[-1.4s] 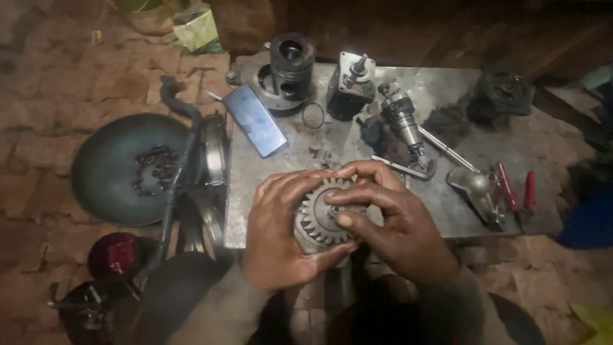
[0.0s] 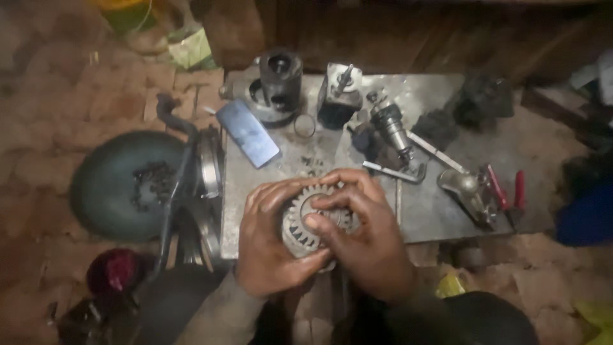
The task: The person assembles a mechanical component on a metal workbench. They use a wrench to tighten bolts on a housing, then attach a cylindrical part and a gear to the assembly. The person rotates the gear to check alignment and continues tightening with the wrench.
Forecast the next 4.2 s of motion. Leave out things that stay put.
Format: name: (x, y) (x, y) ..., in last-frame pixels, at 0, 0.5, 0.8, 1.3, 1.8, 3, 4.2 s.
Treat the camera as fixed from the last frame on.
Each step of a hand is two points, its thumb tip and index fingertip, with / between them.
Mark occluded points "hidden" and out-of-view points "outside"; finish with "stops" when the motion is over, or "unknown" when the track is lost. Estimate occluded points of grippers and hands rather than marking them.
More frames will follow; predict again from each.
metal housing assembly with toothed gear: (319, 220) (315, 204) (314, 198) (308, 198) (302, 211) (305, 208) (303, 166)
long offset ring wrench: (439, 154) (438, 150) (441, 145) (429, 131) (386, 80) (388, 114) (215, 245)
left hand: (330, 243)/(297, 182) (332, 226)/(301, 171) (330, 218)/(297, 162) (328, 220)/(293, 166) (325, 234)/(292, 180) (323, 229)/(296, 177) (313, 186)/(270, 128)
right hand: (310, 223)/(316, 208) (436, 160)/(446, 152) (452, 160)/(453, 157) (500, 148)/(480, 168) (413, 45)/(378, 63) (403, 83)/(396, 98) (218, 241)/(220, 224)

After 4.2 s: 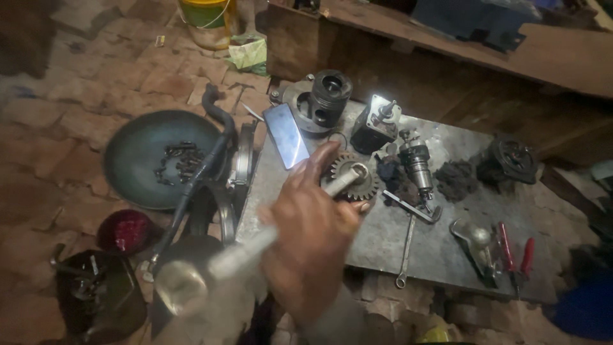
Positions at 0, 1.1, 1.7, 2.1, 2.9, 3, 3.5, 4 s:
metal housing assembly with toothed gear: (351, 184) (353, 176) (352, 170) (354, 173) (354, 175) (353, 175) (351, 171) (343, 165)
long offset ring wrench: (287, 223) (470, 163) (424, 147) (434, 145) (451, 172) (451, 172) (456, 172) (514, 208)
left hand: (355, 204)/(332, 144) (369, 188)/(353, 149) (369, 182)/(352, 140) (368, 182)/(358, 144) (369, 179)/(359, 143) (369, 180)/(359, 143) (368, 177)/(348, 131) (364, 165)/(333, 125)
right hand: (272, 226)/(279, 212) (531, 157)/(478, 166) (449, 124)/(445, 147) (454, 122)/(449, 146) (470, 153)/(455, 174) (471, 153)/(456, 174) (476, 152)/(459, 173) (507, 191)/(468, 200)

